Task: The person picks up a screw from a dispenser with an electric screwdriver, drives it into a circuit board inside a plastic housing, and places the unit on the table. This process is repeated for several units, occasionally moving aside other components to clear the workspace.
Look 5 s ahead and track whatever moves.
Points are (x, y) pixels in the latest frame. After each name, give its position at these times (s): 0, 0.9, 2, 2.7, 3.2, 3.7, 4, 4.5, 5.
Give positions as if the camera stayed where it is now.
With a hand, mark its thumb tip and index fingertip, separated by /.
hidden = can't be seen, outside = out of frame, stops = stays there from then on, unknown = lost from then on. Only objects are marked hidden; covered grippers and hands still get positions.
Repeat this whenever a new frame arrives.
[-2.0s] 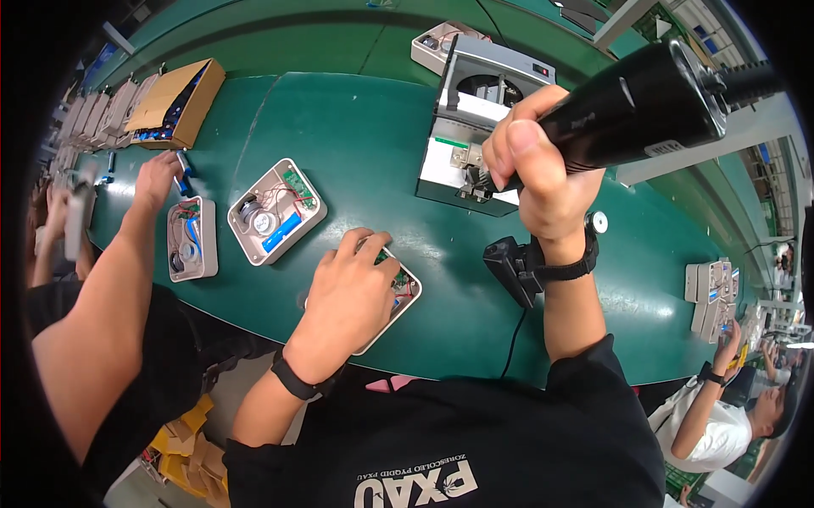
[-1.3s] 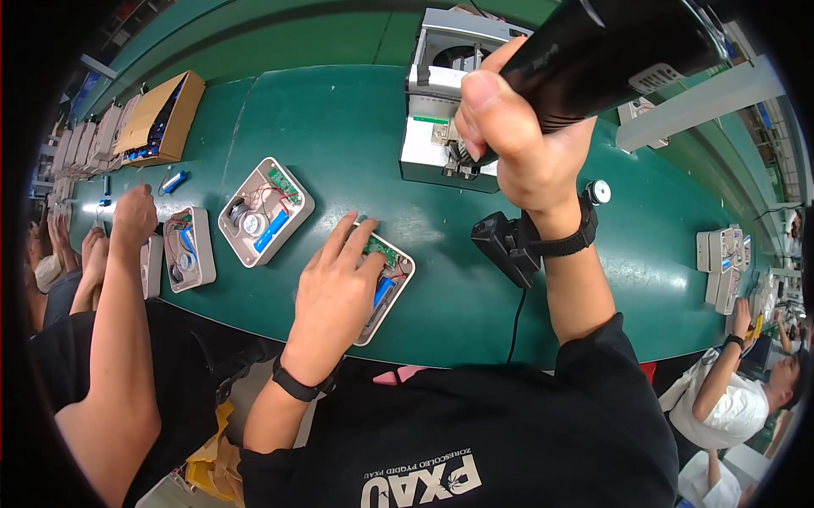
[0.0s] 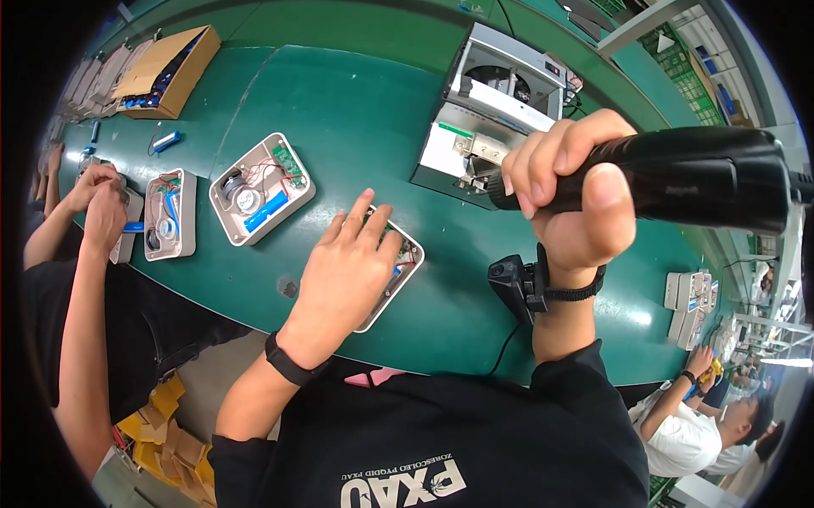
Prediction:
black electric screwdriver: (649, 178) (628, 130) (505, 146) (569, 173) (498, 154) (643, 188) (660, 177) (625, 133) (556, 159)
beige housing with circuit board and battery: (379, 269) (378, 250) (377, 259) (366, 232) (360, 233) (356, 216) (351, 182) (581, 78) (581, 78)
beige housing with circuit board and battery: (262, 189) (262, 189) (262, 189) (262, 189) (262, 189) (262, 189) (262, 189) (262, 189) (376, 254)
left hand: (378, 255)/(379, 246) (400, 291)/(406, 257) (387, 301)/(413, 248) (402, 264)/(350, 207) (398, 266)/(348, 207) (340, 261)/(337, 224) (323, 211)/(320, 196) (315, 160)/(272, 101) (398, 293)/(413, 244)
right hand: (609, 167)/(565, 160) (539, 144)/(533, 145) (405, 187)/(427, 181) (478, 192)/(473, 185) (389, 187)/(413, 182) (600, 190)/(553, 173) (605, 164)/(580, 155) (552, 120)/(544, 136) (429, 199)/(446, 187)

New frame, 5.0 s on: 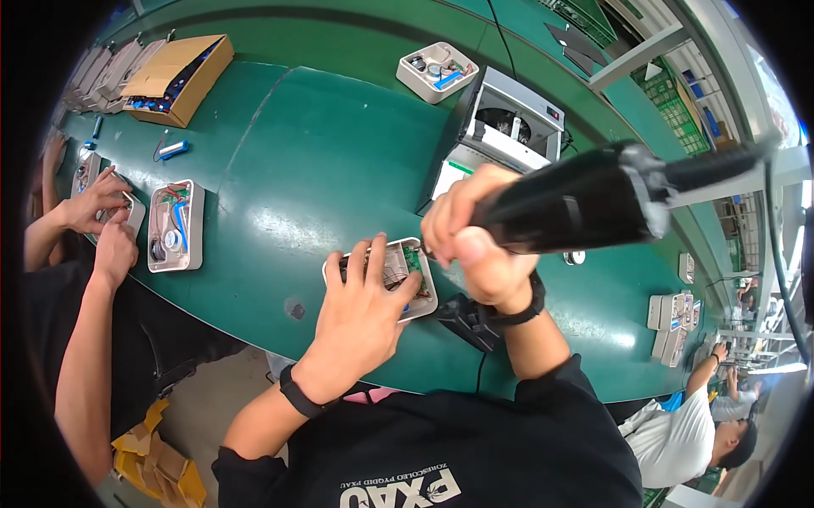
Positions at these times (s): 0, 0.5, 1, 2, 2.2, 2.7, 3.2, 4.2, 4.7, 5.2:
black electric screwdriver: (560, 206) (497, 198) (561, 206) (512, 210) (508, 210) (628, 242) (619, 192) (468, 189) (671, 232) (622, 196)
beige housing with circuit board and battery: (383, 281) (374, 279) (378, 279) (381, 264) (379, 264) (375, 251) (441, 76) stops
beige housing with circuit board and battery: (175, 226) (175, 226) (175, 226) (175, 226) (175, 226) (175, 226) (175, 226) (288, 261) (361, 281) (388, 277)
left hand: (400, 317)/(417, 272) (397, 318)/(413, 276) (404, 309)/(410, 263) (410, 293)/(393, 249) (410, 294)/(394, 247) (361, 284)/(379, 238) (324, 233)/(289, 180) unknown
right hand: (453, 237)/(463, 225) (398, 227)/(419, 220) (457, 226)/(467, 220) (414, 237)/(433, 230) (407, 240)/(430, 233) (587, 256)/(554, 233) (536, 189)/(535, 193) (362, 229)/(386, 215) (679, 259)/(642, 178) (567, 182)/(548, 186)

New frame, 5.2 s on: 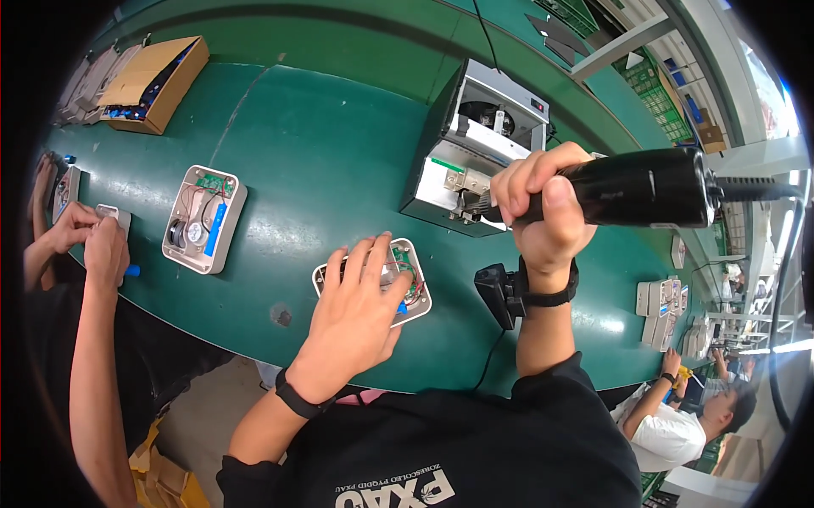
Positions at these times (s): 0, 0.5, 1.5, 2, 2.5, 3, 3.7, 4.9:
black electric screwdriver: (610, 190) (516, 206) (554, 216) (589, 214) (609, 192) (587, 149) (602, 242) (574, 278)
left hand: (391, 321)/(405, 276) (392, 316)/(402, 278) (385, 316)/(394, 272) (401, 303)/(383, 257) (400, 301)/(382, 258) (402, 303)/(383, 260) (408, 303)/(398, 258) (405, 309)/(386, 259)
right hand: (554, 178)/(534, 182) (409, 237)/(429, 224) (472, 235)/(471, 226) (525, 212)/(510, 211) (556, 174)/(538, 181) (564, 144)/(538, 164) (596, 279)/(540, 250) (500, 320)/(488, 276)

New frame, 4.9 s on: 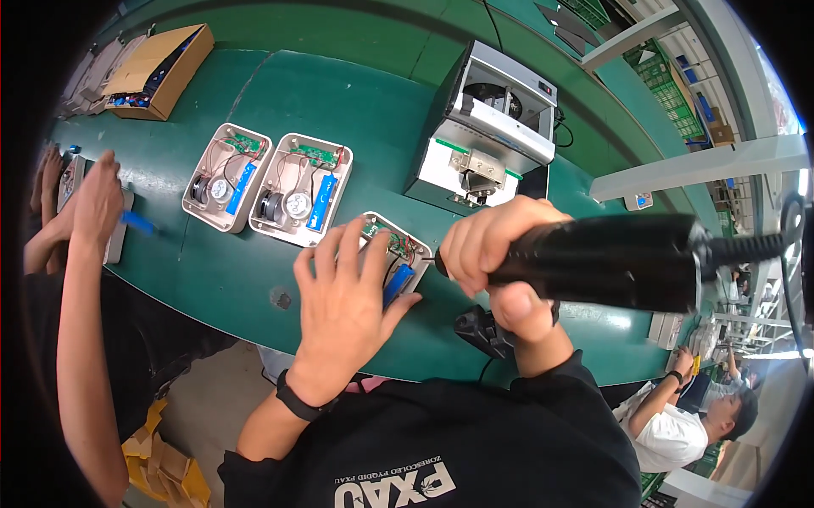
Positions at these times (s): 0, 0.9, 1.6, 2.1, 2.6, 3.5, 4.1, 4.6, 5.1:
black electric screwdriver: (585, 260) (523, 220) (555, 226) (567, 258) (708, 262) (593, 142) (635, 197) (629, 152) (614, 149)
beige housing with circuit board and battery: (388, 262) (380, 264) (345, 65) (369, 54) stops
beige housing with circuit board and battery: (301, 188) (301, 188) (301, 188) (301, 188) (313, 185) (324, 184) (356, 252) (355, 256) (385, 268)
left hand: (408, 293)/(388, 240) (404, 298)/(367, 232) (346, 99)/(316, 38) (368, 114)/(330, 65) (355, 228)/(318, 165) (361, 200)/(325, 138) (387, 289)/(380, 240) (389, 290)/(382, 248) (416, 304)/(409, 266)
right hand: (503, 302)/(493, 256) (426, 254)/(439, 237) (486, 236)/(488, 226) (506, 265)/(505, 239) (693, 215)/(661, 164) (526, 152)/(523, 166) (566, 183)/(553, 179) (569, 141)/(554, 155) (555, 138)/(543, 149)

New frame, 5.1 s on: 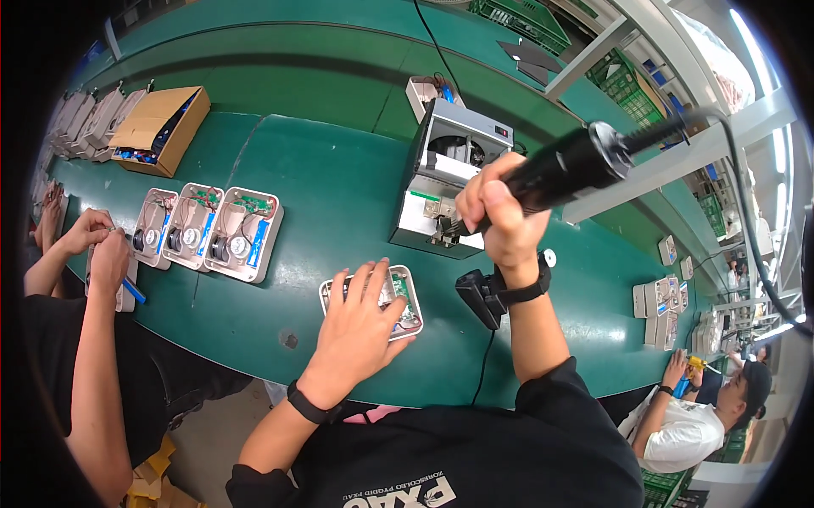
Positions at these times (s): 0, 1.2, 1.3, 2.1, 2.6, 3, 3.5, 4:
black electric screwdriver: (549, 178) (563, 244) (575, 245) (496, 236) (483, 241) (556, 242) (552, 183) (506, 243)
beige housing with circuit board and battery: (373, 305) (377, 300) (377, 297) (378, 283) (379, 284) (340, 269) (402, 113) (402, 113)
beige housing with circuit board and battery: (243, 234) (243, 234) (243, 234) (243, 234) (243, 234) (243, 234) (258, 229) (351, 301)
left hand: (406, 338)/(397, 304) (394, 334)/(393, 285) (395, 331)/(391, 283) (400, 310)/(380, 266) (398, 313)/(378, 264) (359, 306)/(326, 276) (286, 234)/(249, 200) (369, 329)/(379, 294)
right hand: (494, 180)/(491, 190) (458, 253)/(464, 246) (481, 246)/(482, 238) (418, 261)/(430, 254) (406, 268)/(422, 260) (527, 256)/(499, 245) (485, 207)/(485, 212) (413, 280)/(422, 262)

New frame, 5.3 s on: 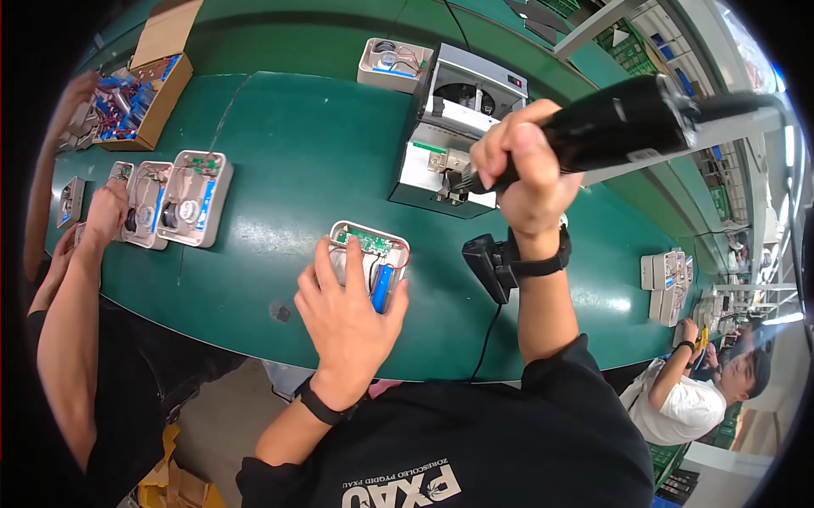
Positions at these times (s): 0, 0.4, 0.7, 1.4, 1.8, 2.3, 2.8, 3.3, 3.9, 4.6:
black electric screwdriver: (591, 135) (502, 187) (464, 188) (644, 183) (568, 134) (552, 161) (511, 197) (463, 160) (634, 197) (557, 142)
beige housing with circuit board and battery: (368, 268) (316, 258) (323, 262) (284, 289) (312, 65) (297, 67) stops
beige housing with circuit board and battery: (193, 197) (193, 197) (193, 197) (193, 197) (193, 197) (317, 247) (330, 276) (334, 275) (342, 271) (354, 257)
left hand: (392, 286)/(353, 242) (371, 285)/(329, 238) (375, 288)/(335, 242) (326, 324)/(279, 231) (322, 92)/(295, 55) (373, 288)/(348, 224) (388, 316)/(385, 269) (386, 317)/(386, 266) (390, 312)/(392, 264) (395, 299)/(393, 254)
right hand: (529, 125)/(522, 141) (377, 230)/(395, 216) (352, 233)/(380, 223) (621, 211)/(544, 189) (477, 130)/(483, 142) (427, 194)/(433, 183) (412, 232)/(419, 213) (375, 206)/(394, 204) (593, 176)/(544, 144) (475, 156)/(468, 167)

